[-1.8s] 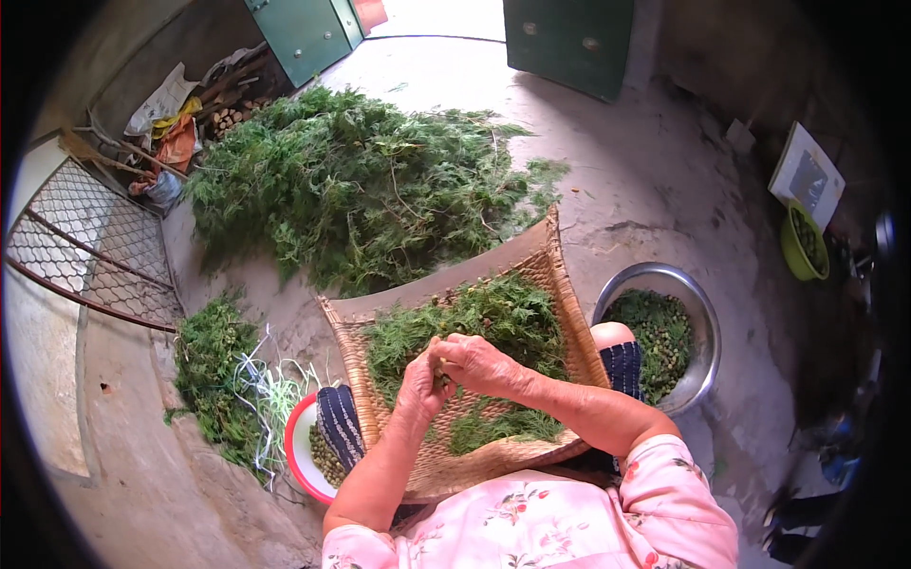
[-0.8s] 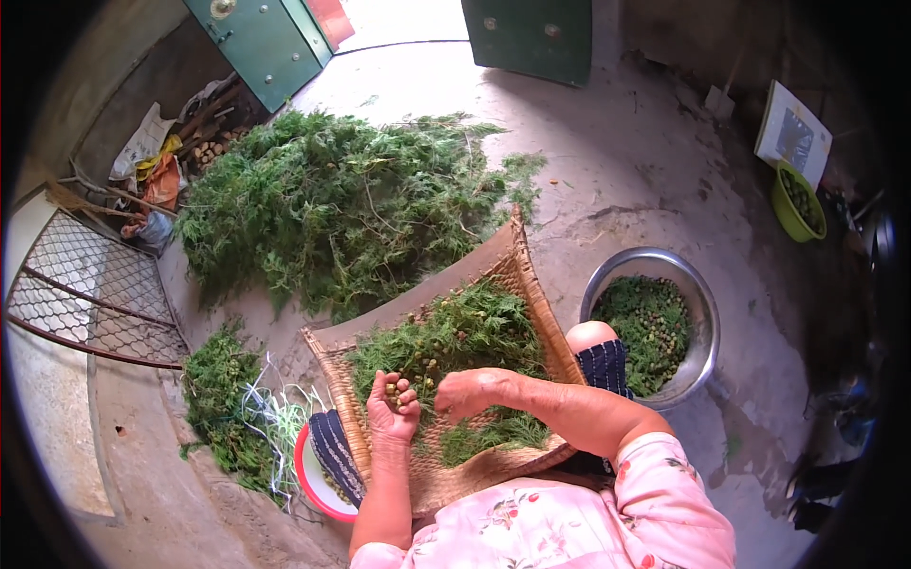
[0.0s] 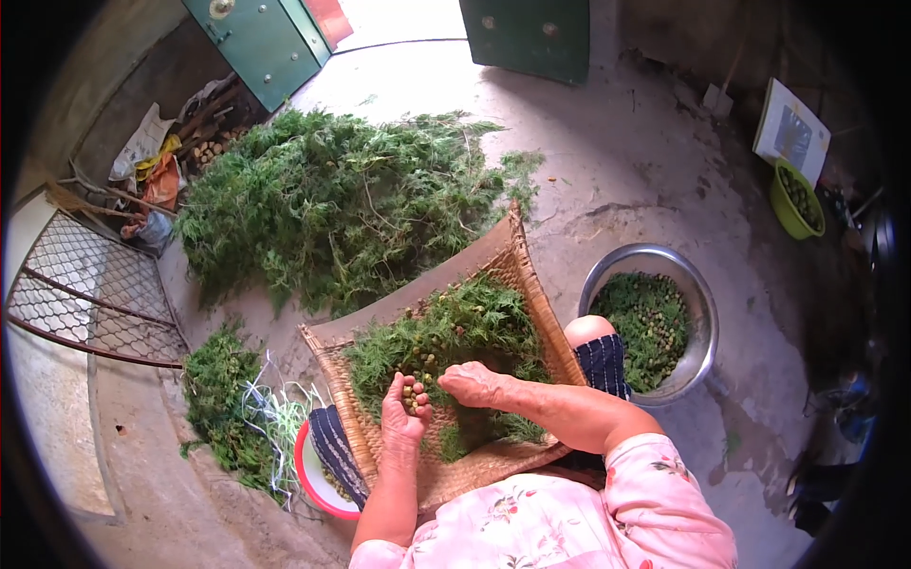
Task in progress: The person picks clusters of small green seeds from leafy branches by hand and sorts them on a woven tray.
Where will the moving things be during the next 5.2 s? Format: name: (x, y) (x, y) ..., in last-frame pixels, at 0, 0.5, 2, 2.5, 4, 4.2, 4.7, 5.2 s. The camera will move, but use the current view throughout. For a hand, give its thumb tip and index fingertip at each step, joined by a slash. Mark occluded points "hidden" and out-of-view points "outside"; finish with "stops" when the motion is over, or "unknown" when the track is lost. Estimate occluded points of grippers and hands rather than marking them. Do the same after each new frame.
handful of small green seeds: (410, 398) (395, 387) (425, 391) (421, 388) (404, 381) (414, 383) (429, 388) (431, 388)
left hand: (395, 372)/(406, 380) (377, 361)/(390, 367) (406, 361)/(422, 368) (407, 361)/(420, 367) (387, 360)/(400, 362) (398, 361)/(410, 364) (410, 360)/(429, 367) (408, 361)/(428, 364)
right hand: (458, 387)/(456, 386) (450, 336)/(452, 338) (431, 380)/(433, 373) (484, 402)/(483, 403) (478, 358)/(470, 354) (481, 360)/(473, 349) (430, 374)/(421, 365) (478, 372)/(473, 366)

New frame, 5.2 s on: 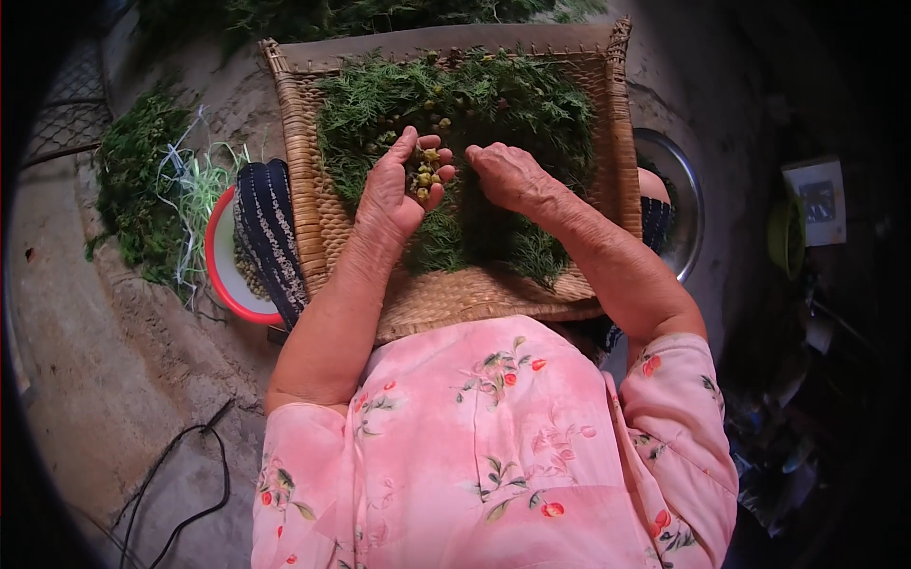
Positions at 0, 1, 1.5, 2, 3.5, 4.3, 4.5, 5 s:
handful of small green seeds: (426, 172) (381, 147) (384, 149) (409, 164) (381, 153) (398, 161) (393, 158) (368, 148)
left hand: (407, 127)/(432, 139) (355, 112)/(381, 117) (359, 113)/(385, 119) (390, 121)/(414, 132) (353, 112)/(380, 114) (373, 117)/(399, 124) (368, 114)/(393, 122) (343, 111)/(364, 115)
right hand: (486, 173)/(481, 164) (458, 151)/(444, 136) (462, 154)/(454, 146) (463, 130)/(448, 118) (457, 149)/(457, 146) (427, 129)/(424, 112) (420, 127)/(411, 106) (449, 156)/(440, 147)

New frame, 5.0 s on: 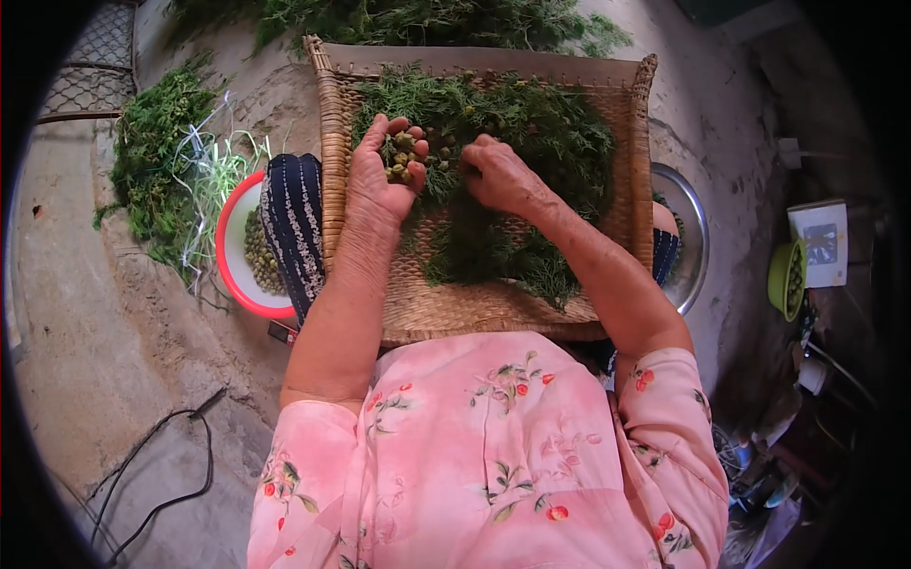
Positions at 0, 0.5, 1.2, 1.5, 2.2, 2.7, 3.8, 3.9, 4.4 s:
handful of small green seeds: (400, 155) (404, 157) (407, 159) (408, 161) (414, 165) (444, 175) hidden hidden (457, 163)
left hand: (380, 116)/(400, 122) (385, 117)/(403, 124) (391, 118)/(408, 126) (393, 118)/(410, 126) (399, 124)/(417, 133) (431, 129)/(447, 144) (435, 147)/(445, 147) (445, 149)/(449, 145) (483, 156)/(459, 134)
right hand: (475, 172)/(467, 163) (477, 177)/(470, 170) (484, 163)/(477, 156) (467, 160)/(456, 148) (471, 165)/(464, 149) (455, 151)/(446, 127) (452, 143)/(437, 156) (457, 137)/(439, 149) (460, 138)/(432, 136)

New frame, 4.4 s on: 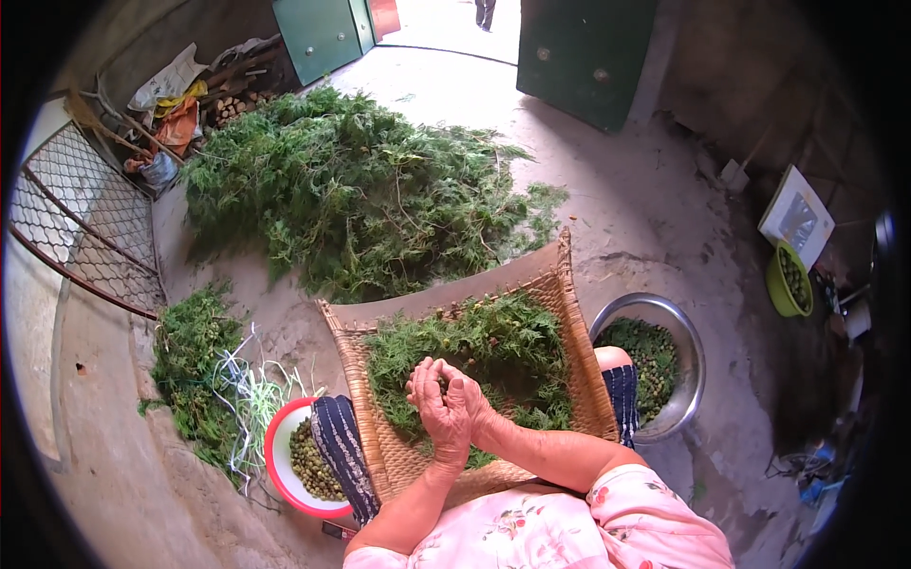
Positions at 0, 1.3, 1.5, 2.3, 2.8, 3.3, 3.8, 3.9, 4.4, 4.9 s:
handful of small green seeds: (444, 385) (446, 384) (495, 352) hidden hidden hidden hidden hidden hidden hidden
bunch of short leafy green sprigs: (477, 356) (477, 356) (477, 356) (477, 356) (477, 356) (477, 356) (479, 368) (478, 367) (479, 373) (474, 375)
left hand: (459, 377)/(440, 365) (426, 387)/(414, 365) (405, 376)/(393, 358) (451, 370)/(441, 355) (427, 366)/(418, 355) (353, 367)/(341, 355) (351, 360)/(347, 352) (354, 358)/(351, 350) (436, 386)/(433, 384) (434, 418)/(436, 412)
right hand: (442, 367)/(423, 369) (455, 349)/(441, 362) (506, 313)/(486, 325) (671, 377)/(660, 381) (684, 344)/(691, 340) (444, 366)/(433, 349) (474, 446)/(464, 443) (491, 439)/(488, 438) (499, 362)/(495, 354) (507, 343)/(506, 334)

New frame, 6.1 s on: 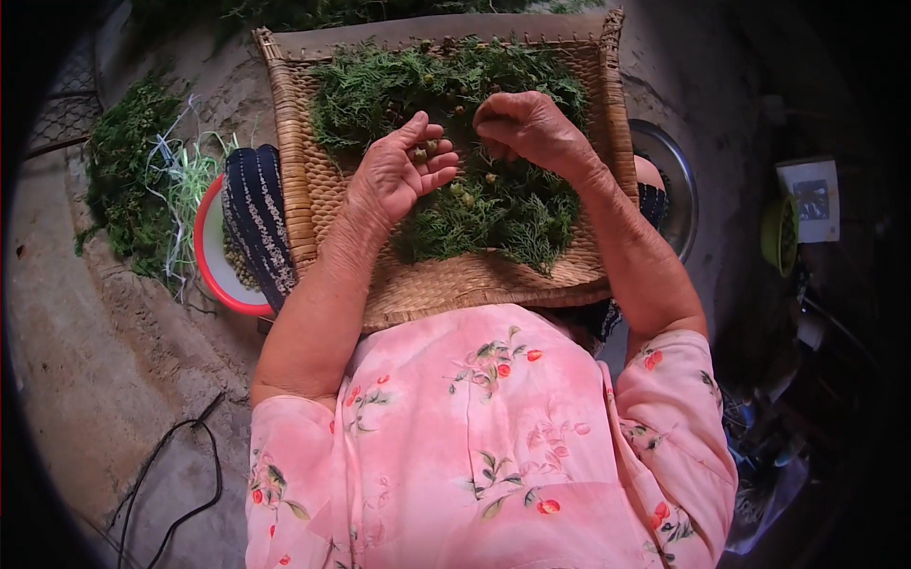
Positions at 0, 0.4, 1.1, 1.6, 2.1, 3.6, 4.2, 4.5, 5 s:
handful of small green seeds: (421, 152) (418, 154) (409, 149) (409, 150) (418, 147) (411, 156) (397, 147) (380, 139) (379, 137)
left hand: (421, 114)/(437, 131) (420, 123)/(430, 134) (404, 116)/(421, 129) (403, 119)/(417, 129) (403, 116)/(421, 129) (404, 116)/(423, 130) (384, 107)/(404, 120) (364, 101)/(385, 111) (363, 99)/(384, 109)
right hand: (476, 130)/(475, 122) (509, 165)/(507, 155) (486, 188)/(482, 173) (460, 173)/(452, 170) (448, 143)/(444, 135) (464, 179)/(461, 169) (432, 148)/(423, 131) (461, 184)/(449, 180) (450, 164)/(443, 160)

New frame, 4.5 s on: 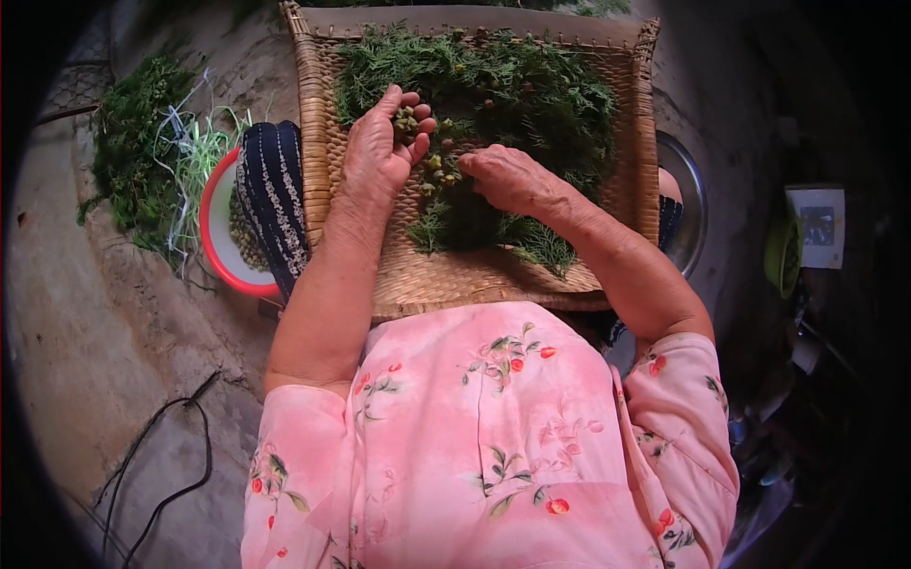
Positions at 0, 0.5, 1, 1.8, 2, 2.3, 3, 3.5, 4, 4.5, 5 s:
handful of small green seeds: (404, 125) (404, 123) (398, 120) (391, 115) (380, 114) (386, 116) (376, 103) (394, 114) (393, 109) (406, 119) (430, 123)
left hand: (392, 85)/(412, 97) (391, 83)/(411, 94) (384, 82)/(404, 92) (378, 76)/(398, 85) (368, 77)/(386, 85) (373, 77)/(391, 86) (361, 67)/(383, 73) (384, 77)/(399, 86) (387, 71)/(403, 79) (403, 80)/(415, 86) (423, 83)/(435, 91)
right hand: (482, 178)/(470, 172) (473, 156)/(466, 152) (460, 146)/(453, 139) (456, 135)/(449, 127) (458, 123)/(452, 110) (445, 136)/(439, 124) (422, 154)/(405, 147) (452, 101)/(453, 92) (448, 172)/(441, 159) (466, 111)/(462, 92) (460, 110)/(446, 90)

